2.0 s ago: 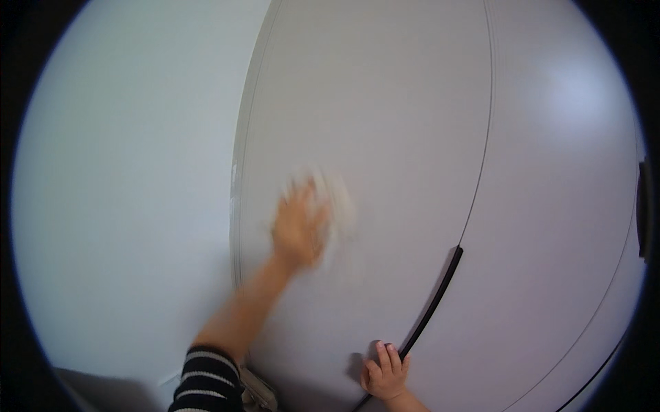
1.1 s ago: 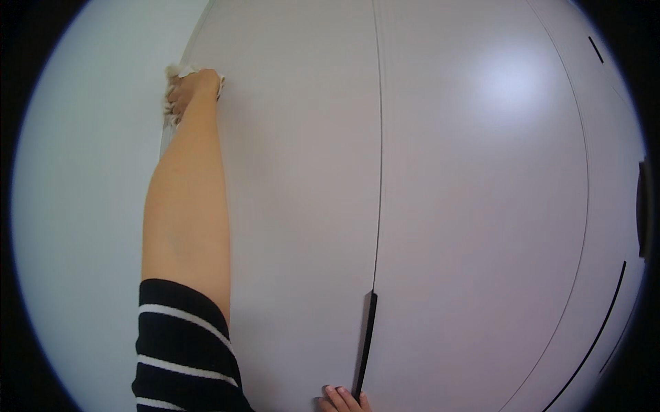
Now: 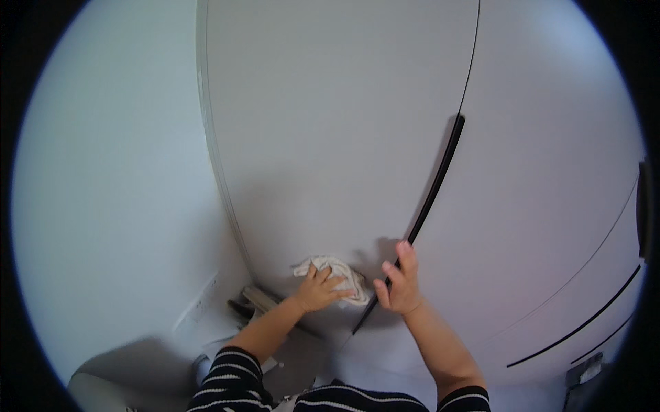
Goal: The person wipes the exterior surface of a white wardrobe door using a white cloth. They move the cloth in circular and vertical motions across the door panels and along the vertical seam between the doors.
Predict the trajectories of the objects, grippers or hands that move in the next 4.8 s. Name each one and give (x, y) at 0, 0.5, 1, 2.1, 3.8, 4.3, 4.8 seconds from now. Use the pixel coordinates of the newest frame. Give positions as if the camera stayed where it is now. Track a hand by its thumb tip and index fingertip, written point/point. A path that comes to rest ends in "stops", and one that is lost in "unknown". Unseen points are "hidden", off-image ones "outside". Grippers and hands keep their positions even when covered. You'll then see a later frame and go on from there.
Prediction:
white cloth: (334, 278) (336, 172) (371, 261) (254, 193) (354, 265) (332, 177) (441, 257)
left hand: (341, 287)/(354, 284) (369, 191)/(348, 162) (387, 273)/(393, 266) (270, 201)/(244, 193) (364, 281)/(359, 263) (351, 187)/(342, 168) (437, 271)/(448, 240)
right hand: (375, 279)/(381, 263) (397, 283)/(409, 262) (409, 289)/(420, 269) (410, 291)/(413, 274) (399, 292)/(407, 273) (401, 321)/(411, 302) (397, 348)/(440, 309)

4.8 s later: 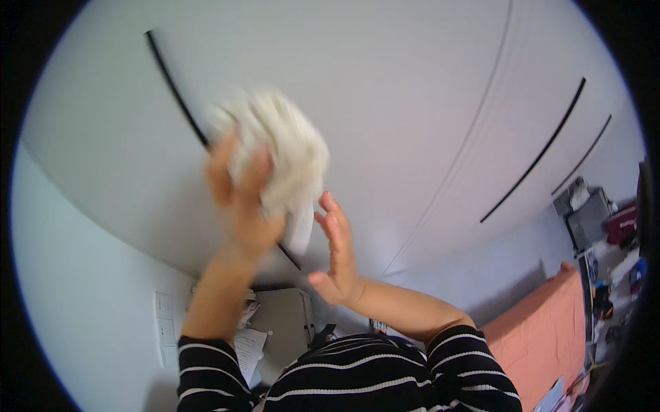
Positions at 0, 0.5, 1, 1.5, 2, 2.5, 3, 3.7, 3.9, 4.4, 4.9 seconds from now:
white cloth: (276, 160) (337, 251) (476, 127) (363, 254) (511, 156) (462, 193) (495, 174) (518, 149) (514, 156) (588, 160) (558, 142)
left hand: (290, 176)/(265, 138) (331, 265)/(346, 259) (472, 146)/(501, 142) (355, 264)/(366, 261) (509, 166)/(522, 162) (458, 207)/(468, 204) (492, 188)/(504, 183) (520, 164)/(528, 158) (518, 172)/(525, 165) (583, 179)/(588, 150) (569, 128)/(577, 119)
right hand: (304, 278)/(324, 213) (414, 286)/(427, 266) (435, 276)/(444, 263) (445, 304)/(450, 298) (455, 271)/(452, 268) (482, 300)/(478, 301) (489, 286)/(485, 285) (517, 231)/(513, 228) (519, 221)/(514, 216) (574, 168)/(575, 154) (549, 150)/(556, 136)

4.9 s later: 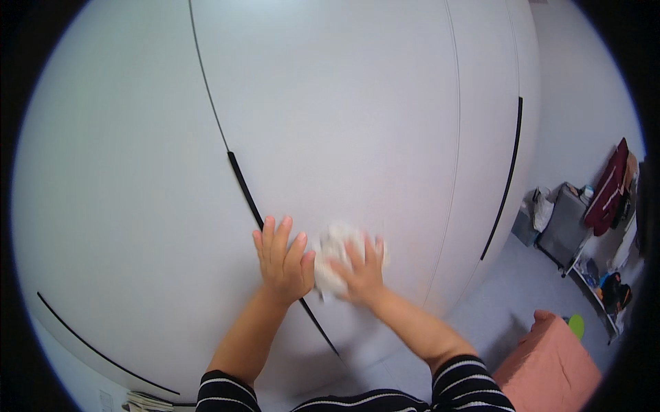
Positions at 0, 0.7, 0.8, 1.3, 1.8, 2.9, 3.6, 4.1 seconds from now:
white cloth: (346, 260) (475, 86) (474, 94) outside (449, 55) (415, 274) (451, 168) (477, 112)
left hand: (307, 253)/(301, 232) (328, 252)/(319, 229) (325, 252)/(316, 229) (325, 253)/(317, 230) (330, 259)/(318, 227) (345, 274)/(354, 246) (400, 253)/(407, 224) (451, 213)/(462, 187)
right hand: (330, 281)/(325, 260) (472, 68)/(481, 78) (470, 80)/(479, 92) outside (438, 52)/(454, 48) (412, 271)/(421, 270) (434, 169)/(460, 159) (459, 114)/(476, 100)

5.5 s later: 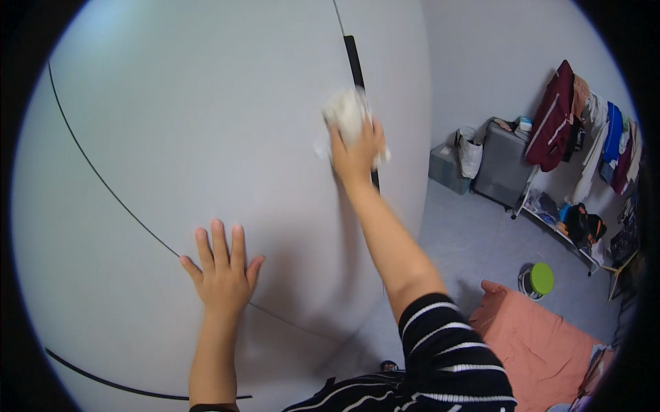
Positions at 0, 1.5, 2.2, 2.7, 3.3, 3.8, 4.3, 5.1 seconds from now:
white cloth: (351, 124) (273, 135) (371, 115) (377, 184) (363, 102) (382, 239) (389, 51) outside
left hand: (261, 255)/(233, 224) (233, 258)/(236, 235) (313, 210)/(312, 181) (348, 131)/(340, 114) (347, 131)/(341, 112) (373, 161)/(374, 138) (374, 126)/(374, 101) (361, 106)/(355, 80)
right hand: (331, 131)/(364, 111) (245, 160)/(277, 117) (367, 121)/(381, 110) (369, 192)/(378, 176) (355, 112)/(364, 99) (373, 246)/(381, 235) (371, 60)/(392, 36) outside

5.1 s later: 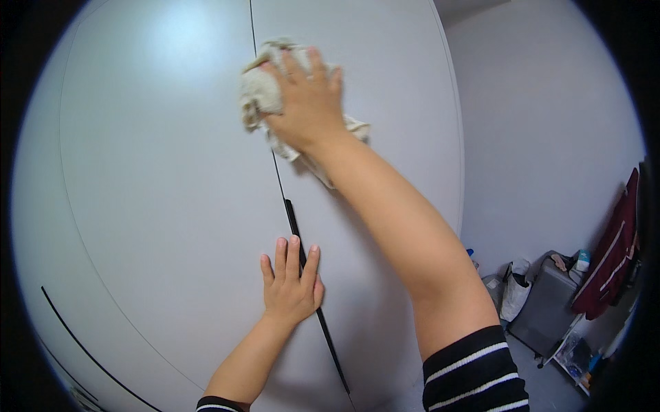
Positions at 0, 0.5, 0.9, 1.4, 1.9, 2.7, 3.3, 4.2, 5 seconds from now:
white cloth: (289, 101) (455, 215) (374, 272) (436, 282) (382, 235) (413, 286) (387, 357) (399, 350) (358, 356)
left hand: (316, 275)/(313, 246) (321, 229)/(316, 196) (342, 278)/(350, 256) (349, 286)/(347, 255) (346, 284)/(342, 260) (346, 280)/(350, 252) (332, 282)/(344, 256) (364, 313)/(386, 283) (313, 309)/(318, 287)
right hand: (263, 112)/(268, 66) (462, 188)/(472, 190) (349, 282)/(369, 251) (440, 269)/(453, 262) (342, 248)/(371, 213) (402, 282)/(420, 279) (386, 345)/(398, 343) (403, 338)/(405, 337) (341, 364)/(348, 353)

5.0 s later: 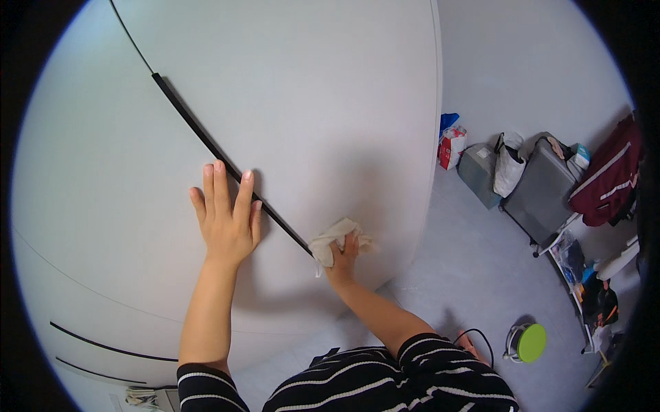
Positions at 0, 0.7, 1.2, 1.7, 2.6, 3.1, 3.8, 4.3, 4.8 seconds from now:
white cloth: (338, 241) (304, 248) (273, 212) (337, 243) (402, 156) (392, 247) (346, 187) (228, 232) (286, 302)
left hand: (252, 199)/(246, 169) (232, 205)/(237, 174) (240, 206)/(241, 177) (289, 245)/(297, 229) (321, 248)/(327, 233) (315, 248)/(319, 231) (313, 265)/(323, 252) (197, 302)/(188, 286) (187, 306)/(178, 291)
right hand: (321, 253)/(326, 239) (290, 256)/(298, 243) (257, 220)/(280, 185) (336, 249)/(350, 234) (393, 166)/(410, 155) (402, 236)/(386, 245) (337, 204)/(355, 186) (217, 259)/(235, 236) (282, 286)/(294, 285)

